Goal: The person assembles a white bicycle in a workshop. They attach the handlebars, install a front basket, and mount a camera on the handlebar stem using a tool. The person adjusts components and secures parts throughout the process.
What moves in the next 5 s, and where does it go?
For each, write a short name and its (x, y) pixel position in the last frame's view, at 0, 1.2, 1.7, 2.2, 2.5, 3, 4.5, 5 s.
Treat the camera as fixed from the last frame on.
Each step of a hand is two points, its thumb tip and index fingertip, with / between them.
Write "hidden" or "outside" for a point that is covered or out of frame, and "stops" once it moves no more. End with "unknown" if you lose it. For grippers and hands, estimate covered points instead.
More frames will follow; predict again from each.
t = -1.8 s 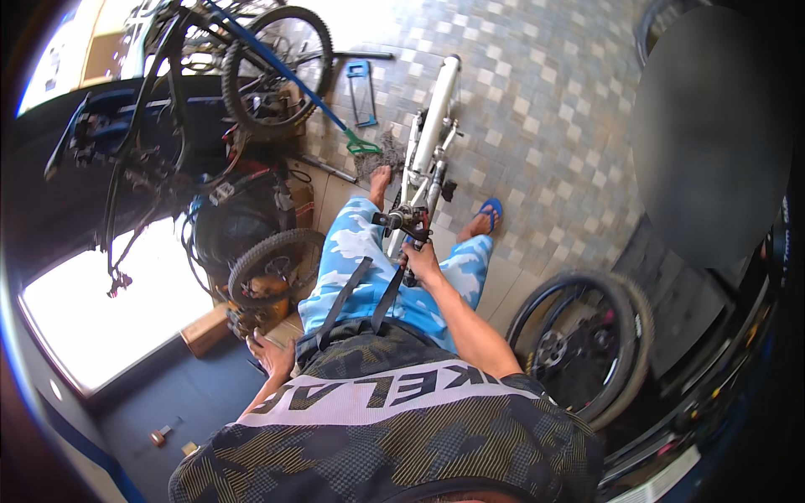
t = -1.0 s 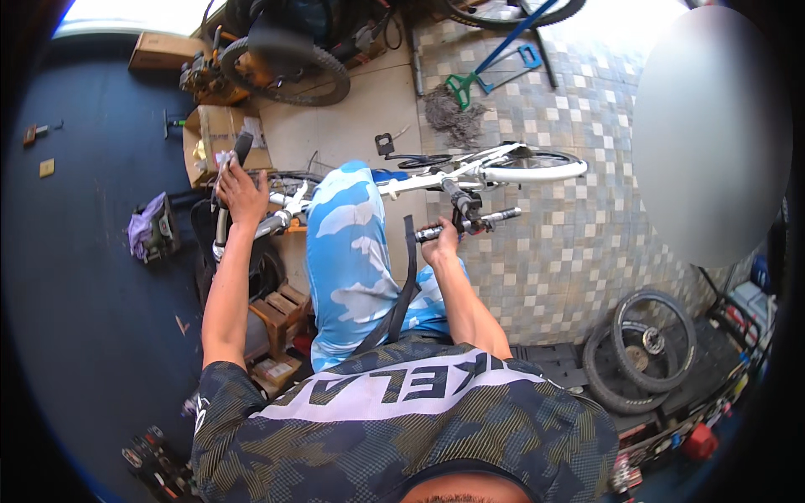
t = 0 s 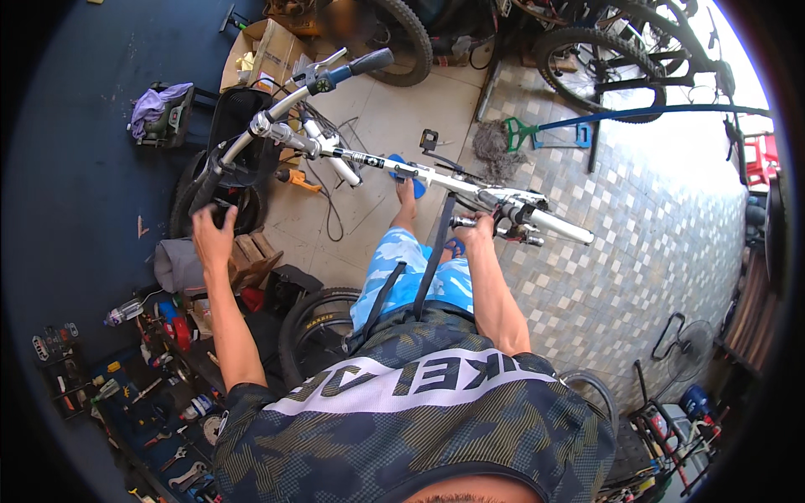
white folding bicycle: (413, 171) (421, 179) (476, 186) (456, 183) (461, 172) (473, 183) (451, 204) (452, 234)
black plastic bike basket: (241, 132) (251, 135) (287, 122) (290, 122) (288, 130) (294, 136) (272, 187) (268, 201)
metal bar with black and red clamp: (497, 230) (524, 233) (540, 252) (540, 259) (535, 272) (534, 283) (548, 279) (539, 289)
left hand: (234, 208)/(208, 200) (257, 189)/(236, 208) (279, 179)/(256, 178) (274, 136)/(245, 157) (319, 68)/(304, 65) (320, 83)/(309, 83) (290, 265)/(268, 248) (333, 258)/(316, 245)
right hand: (474, 211)/(473, 213) (508, 219)/(511, 218) (529, 234)/(529, 236) (538, 242)/(529, 245) (546, 268)/(538, 265) (555, 274)/(544, 269) (566, 263)/(558, 260) (555, 281)/(549, 276)

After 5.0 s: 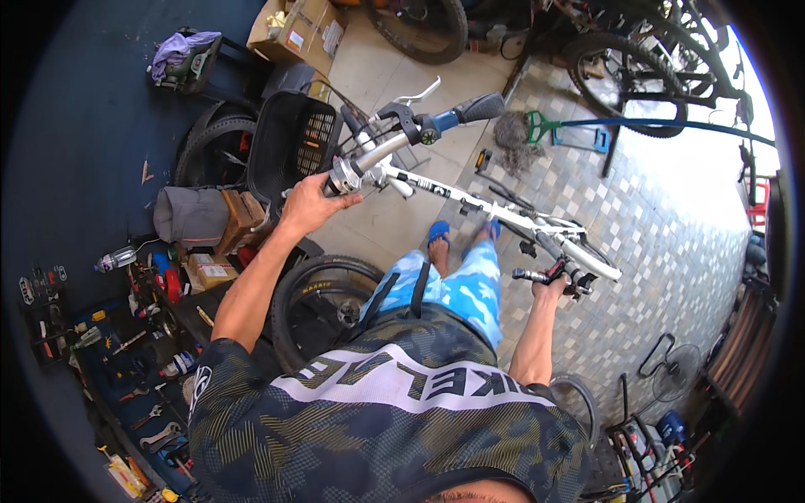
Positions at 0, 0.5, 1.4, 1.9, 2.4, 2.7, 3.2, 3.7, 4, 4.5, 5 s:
white folding bicycle: (478, 205) (481, 219) (383, 183) (401, 205) (395, 201) (399, 202) (404, 206) (430, 215) (423, 219) (433, 225) (433, 225)
black plastic bike basket: (293, 145) (298, 172) (285, 170) (306, 165) (326, 180) (328, 180) (330, 182) (341, 184) (338, 194) (333, 186) (240, 231)
metal bar with black and red clamp: (548, 279) (561, 291) (468, 246) hidden hidden hidden hidden hidden hidden hidden hidden
left hand: (363, 205)/(343, 192) (379, 229)/(348, 213) (364, 256)/(350, 240) (312, 182)/(299, 189) (350, 192)/(340, 179) (350, 192)/(341, 182) (353, 200)/(339, 186) (357, 204)/(347, 191) (362, 213)/(351, 204) (293, 178)/(290, 176) (203, 240)/(197, 245)
right hand: (565, 274)/(560, 268) (571, 279)/(566, 276) (561, 267)/(566, 265) (364, 182)/(359, 170) (355, 186)/(347, 176) (358, 188)/(355, 178) (362, 192)/(351, 189) (388, 197)/(378, 197) (379, 204)/(365, 198) (389, 204)/(375, 190) (383, 210)/(384, 199)

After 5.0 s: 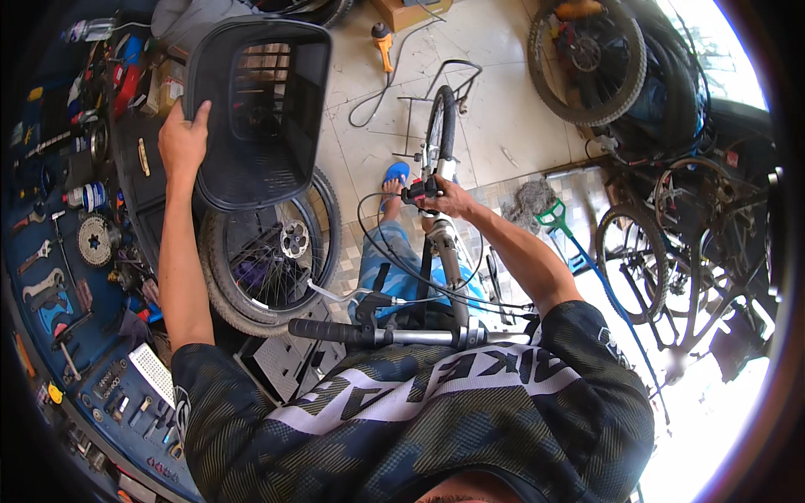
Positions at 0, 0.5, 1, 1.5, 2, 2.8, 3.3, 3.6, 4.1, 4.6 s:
white folding bicycle: (448, 255) (452, 232) (471, 229) (473, 237) (455, 227) (501, 259) (524, 238) (524, 248) (508, 265) (500, 245)
black plastic bike basket: (259, 111) (198, 159) (246, 122) (246, 128) (262, 120) stops
metal bar with black and red clamp: hidden hidden hidden hidden hidden hidden hidden hidden (526, 363) (509, 329)
left hand: (208, 100)/(194, 96) (168, 189)/(163, 189) (230, 147)/(228, 150) (233, 141)/(236, 148) (299, 245)/(310, 239) (368, 292)/(360, 273) (477, 271)/(461, 258) (461, 266)/(449, 259) (412, 247)/(399, 243) (400, 206)/(383, 182)
right hand: (420, 205)/(423, 189) (420, 185)/(426, 162) (435, 181)/(439, 169) (435, 187)/(443, 173) (446, 190)/(453, 161) (653, 265)/(638, 247) (680, 133)/(668, 130) (638, 252)/(638, 246) (534, 377)/(535, 373) (522, 387)/(522, 384)

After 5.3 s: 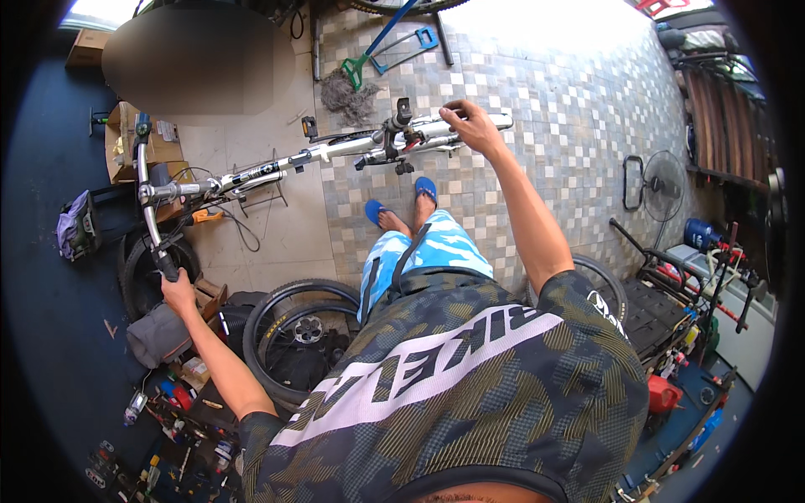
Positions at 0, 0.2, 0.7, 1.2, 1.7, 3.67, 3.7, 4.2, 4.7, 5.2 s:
white folding bicycle: (308, 155) (312, 147) (310, 156) (312, 153) (319, 143) (319, 143) (319, 143) (319, 143) (331, 151) (345, 152)
metal bar with black and red clamp: (396, 151) (405, 146) (403, 150) (405, 151) (426, 152) (423, 162) (426, 161) (435, 141) (433, 162) (415, 175)
left hand: (179, 267)/(172, 272) (178, 248)/(165, 252) (185, 265)/(169, 265) (183, 268)/(166, 275) (402, 170)/(389, 158) (406, 180)/(395, 184) (407, 181)/(396, 185) (428, 173)/(419, 182) (421, 185)/(414, 193) (375, 180)/(367, 181)
right hand: (441, 112)/(447, 112) (445, 117)/(451, 118) (442, 99)/(445, 104) (440, 102)/(428, 119) (454, 123)/(460, 128) (464, 122)/(458, 130) (464, 122)/(458, 130) (441, 87)/(450, 85) (444, 133)/(466, 137) (453, 178)/(457, 179)

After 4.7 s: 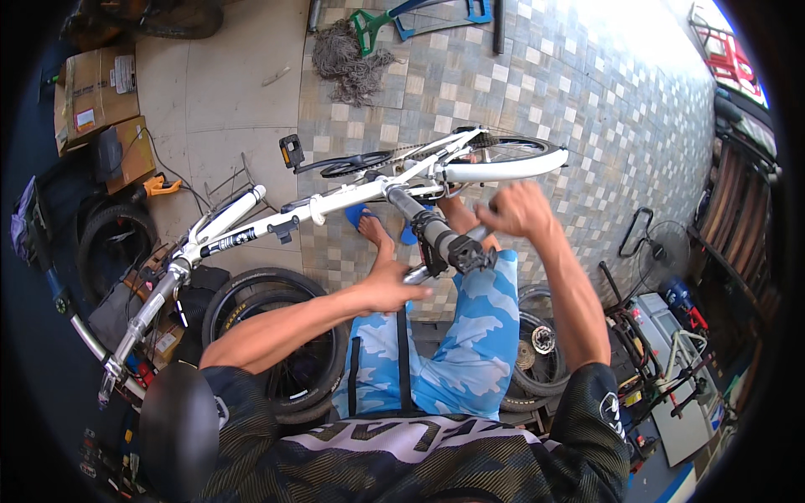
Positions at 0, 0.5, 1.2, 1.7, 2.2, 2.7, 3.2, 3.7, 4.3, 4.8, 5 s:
white folding bicycle: (306, 211) (327, 208) (298, 209) (300, 213) (310, 217) (349, 192) (340, 209) (327, 214) (299, 252) (311, 270) (337, 284)
metal bar with black and red clamp: (453, 251) (425, 267) (425, 258) (461, 272) (446, 282) (416, 264) (418, 262) (412, 232) (406, 210) (420, 217) (449, 235)
left hand: (431, 292)/(417, 285) (368, 286)/(357, 277) (368, 276)/(361, 258) (451, 308)/(436, 294) (417, 317)/(404, 310) (357, 269)/(357, 249) (354, 266)/(353, 249) (315, 243)/(306, 203) (161, 364)/(147, 366) (185, 395)/(152, 381) (217, 418)/(178, 402)
right hand: (480, 209)/(506, 217) (471, 267)/(474, 264) (440, 269)/(422, 200) (500, 229)/(502, 220) (496, 263)/(496, 255) (437, 297)/(443, 276) (454, 293)/(454, 269) (451, 268)/(451, 253) (455, 256)/(456, 239) (454, 252)/(461, 233) (480, 265)/(478, 251)

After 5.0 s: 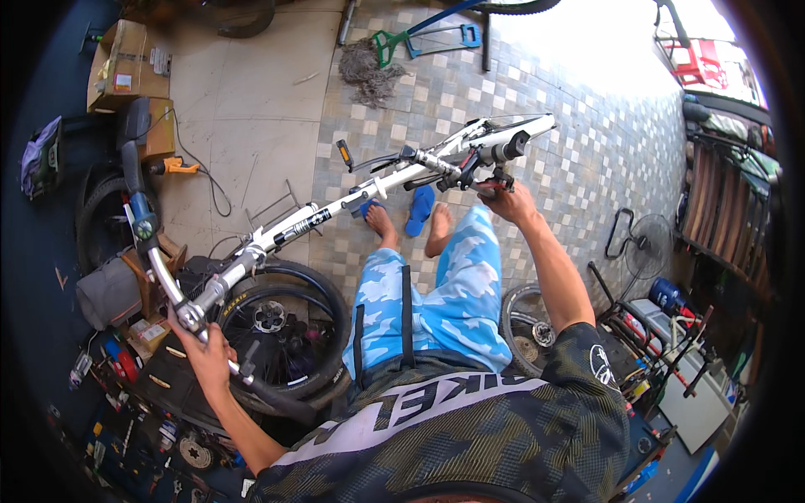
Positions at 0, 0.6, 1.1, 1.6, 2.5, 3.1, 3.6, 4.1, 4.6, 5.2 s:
white folding bicycle: (367, 192) (393, 201) (383, 186) (376, 172) (375, 200) (340, 207) (382, 157) (369, 146) (362, 139) (355, 146)
metal bar with black and red clamp: (455, 174) (459, 183) (452, 173) (446, 137) (504, 206) (495, 186) (485, 190) (497, 209) (467, 189) (476, 105)
left hand: (213, 327)/(172, 300) (223, 330)/(187, 316) (188, 270)/(158, 256) (164, 203)/(133, 190) (206, 191)/(174, 181) (175, 180)/(161, 195) (143, 212)/(131, 194) (118, 253)/(113, 236) (130, 250)/(120, 231) (172, 252)/(156, 232)
right hand: (483, 197)/(480, 188) (479, 208)/(491, 209) (468, 203)/(479, 199) (471, 172)/(478, 164) (462, 280)/(480, 265) (517, 240)/(527, 226) (508, 238)/(518, 239) (515, 245)/(522, 243) (437, 231)/(445, 241) (467, 71)/(447, 60)

